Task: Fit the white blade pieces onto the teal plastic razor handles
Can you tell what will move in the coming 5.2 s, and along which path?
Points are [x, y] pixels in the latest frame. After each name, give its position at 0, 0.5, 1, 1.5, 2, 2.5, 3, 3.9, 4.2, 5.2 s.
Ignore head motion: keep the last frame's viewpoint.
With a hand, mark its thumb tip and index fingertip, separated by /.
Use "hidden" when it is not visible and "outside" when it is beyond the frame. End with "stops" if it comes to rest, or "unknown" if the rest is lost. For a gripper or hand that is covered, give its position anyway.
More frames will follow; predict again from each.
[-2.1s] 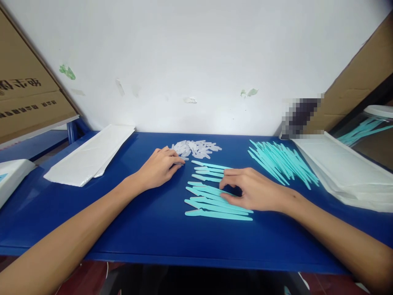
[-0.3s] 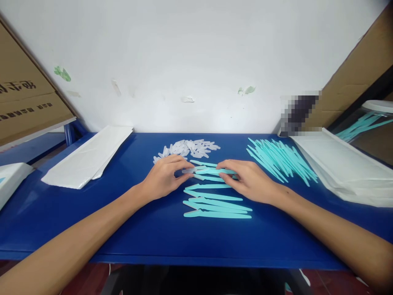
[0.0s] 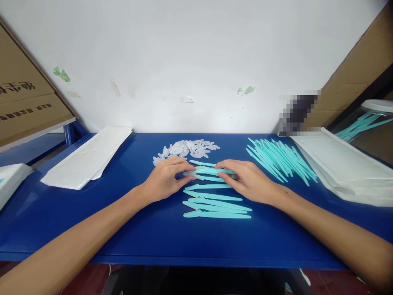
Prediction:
teal razor handle: [212, 187] [212, 187] [212, 187] [212, 187] [217, 183] [218, 165] [219, 165] [219, 166] [219, 165] [218, 174]
white blade piece: [190, 173] [200, 174] hidden hidden hidden hidden hidden hidden hidden hidden
white blade piece: hidden hidden hidden hidden [185, 169] [187, 158] [194, 163] [194, 163] [195, 164] hidden
left hand: [195, 177]/[197, 172] [202, 179]/[203, 172] [185, 158]/[186, 160] [184, 168]/[188, 167] [183, 171]/[182, 171] [184, 160]/[187, 157] [187, 165]/[192, 162] [187, 164]/[192, 161] [187, 165]/[193, 163] [181, 163]/[186, 155]
right hand: [221, 174]/[214, 171] [217, 178]/[210, 175] [220, 173]/[215, 170] [218, 189]/[215, 185] [221, 185]/[227, 188] [226, 168]/[222, 168] [226, 167]/[223, 168] [227, 168]/[224, 169] [227, 167]/[224, 168] [219, 178]/[216, 177]

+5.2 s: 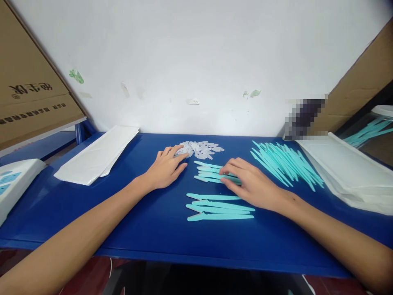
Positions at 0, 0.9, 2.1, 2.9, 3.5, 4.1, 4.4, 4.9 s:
teal razor handle: [216, 197] [218, 192] [221, 165] [221, 170] [222, 172] hidden hidden hidden
teal razor handle: [222, 205] [222, 205] [222, 205] [222, 205] [222, 205] [222, 205] [222, 201] [224, 180]
white blade piece: hidden [190, 168] [191, 157] [199, 168] hidden hidden hidden hidden
left hand: [186, 164]/[190, 155] [186, 167]/[194, 160] [190, 156]/[184, 154] [199, 169]/[193, 168] [194, 169]/[204, 158] [184, 165]/[188, 166] [183, 165]/[187, 167] [187, 162]/[188, 162]
right hand: [223, 179]/[220, 178] [225, 192]/[227, 193] [230, 168]/[223, 165] [227, 173]/[219, 172] [226, 172]/[225, 174] [224, 207]/[229, 205] [228, 204]/[229, 204] [227, 187]/[230, 190]

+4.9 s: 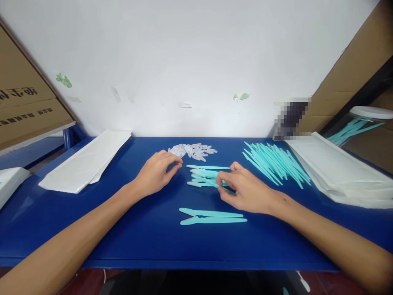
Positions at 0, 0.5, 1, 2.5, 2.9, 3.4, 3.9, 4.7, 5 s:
teal razor handle: [217, 182] [222, 163] [216, 169] hidden hidden hidden hidden hidden hidden
teal razor handle: [211, 213] [211, 213] [211, 213] [211, 213] [212, 211] [215, 203] [214, 186] [216, 175] [215, 178]
white blade piece: [181, 163] [189, 166] [191, 167] hidden hidden hidden hidden hidden hidden
white blade piece: hidden hidden hidden [158, 166] [161, 172] [179, 184] [191, 171] [188, 165] [192, 171]
left hand: [180, 166]/[182, 165] [187, 166]/[187, 166] [189, 168]/[187, 167] [160, 165]/[160, 165] [161, 173]/[161, 174] [176, 184]/[181, 187] [189, 173]/[195, 171] [186, 167]/[183, 165] [191, 173]/[188, 171]
right hand: [220, 189]/[223, 192] [225, 167]/[217, 160] [220, 174]/[211, 171] [214, 187]/[212, 175] [218, 216]/[218, 210] [225, 205]/[226, 205] [219, 189]/[214, 191] [221, 181]/[213, 177] [221, 182]/[215, 181]

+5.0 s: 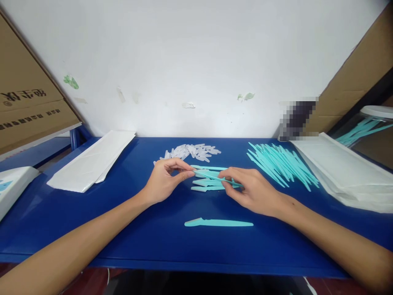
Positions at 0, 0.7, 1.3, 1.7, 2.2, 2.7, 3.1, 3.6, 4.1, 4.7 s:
teal razor handle: [219, 223] [219, 223] [217, 215] [217, 188] [221, 174] [221, 177] [216, 181] hidden hidden hidden
white blade piece: hidden [164, 165] [164, 175] [186, 175] [191, 173] [196, 176] [203, 182] hidden hidden hidden
bundle of capped teal razors: [214, 179] [214, 179] [214, 179] [214, 179] [214, 179] [214, 179] [214, 179] [215, 180] [210, 183] [225, 165]
white packaging sleeve: [91, 161] [91, 161] [91, 161] [91, 161] [91, 161] [91, 161] [91, 161] [91, 161] [94, 157] [137, 140]
left hand: [196, 173]/[192, 171] [171, 155]/[170, 157] [166, 176]/[163, 177] [182, 178]/[188, 177] [191, 176]/[193, 175] [195, 179]/[196, 177] [201, 184]/[203, 183] [201, 179]/[203, 170] [105, 137]/[102, 143] [124, 121]/[151, 127]
right hand: [225, 183]/[219, 182] [225, 178]/[222, 179] [221, 216]/[222, 218] [219, 190]/[216, 192] [226, 177]/[223, 177] [224, 181]/[220, 181] [219, 184]/[215, 186] [217, 197]/[210, 167] [218, 193]/[218, 187] [210, 169]/[220, 178]

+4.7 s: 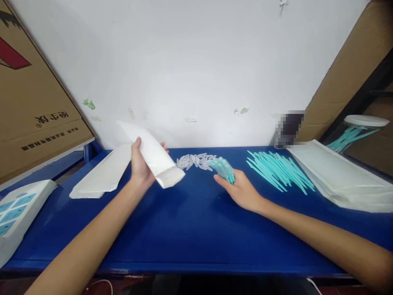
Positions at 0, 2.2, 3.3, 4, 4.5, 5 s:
white packaging sleeve: [152, 153] [343, 143] [328, 169] stops
teal razor handle: hidden hidden [257, 156] [227, 186] [223, 198] [223, 198]
left hand: [139, 137]/[161, 141] [298, 188]/[295, 177] [224, 158]/[225, 158] [204, 188]/[212, 181] [209, 194]/[216, 188] [201, 178]/[189, 188]
right hand: [214, 176]/[224, 184] [365, 133]/[345, 128] [252, 153]/[255, 157] [230, 190]/[226, 188] [251, 169]/[253, 170] [253, 171]/[255, 174]

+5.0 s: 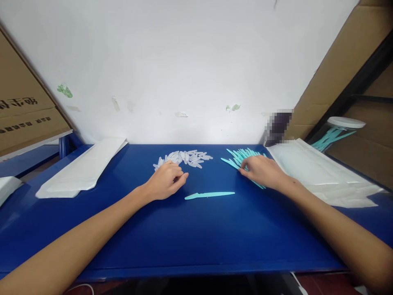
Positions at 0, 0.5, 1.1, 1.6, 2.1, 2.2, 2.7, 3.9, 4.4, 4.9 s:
teal razor handle: [244, 168] [214, 183] [211, 194] stops
teal razor handle: [236, 167] [236, 167] [236, 167] [221, 178] [214, 187] [213, 190] stops
teal razor handle: hidden hidden hidden hidden hidden hidden [236, 172] [214, 187] stops
teal razor handle: hidden hidden hidden hidden hidden hidden hidden [246, 165] [225, 174] [218, 186]
left hand: [188, 175]/[176, 186] [192, 188]/[199, 178] [197, 203]/[207, 189] [197, 201]/[206, 177] [197, 202]/[207, 186] [197, 201]/[207, 187] [197, 201]/[208, 185] [194, 200]/[203, 184] [192, 201]/[204, 182] [193, 204]/[204, 182]
right hand: [241, 169]/[243, 172] [219, 183]/[217, 184] [234, 169]/[235, 169] [223, 178]/[224, 180] [219, 179]/[218, 182] [227, 173]/[227, 174] [236, 170]/[235, 172] [242, 165]/[244, 165] [226, 176]/[221, 173] [222, 177]/[218, 173]

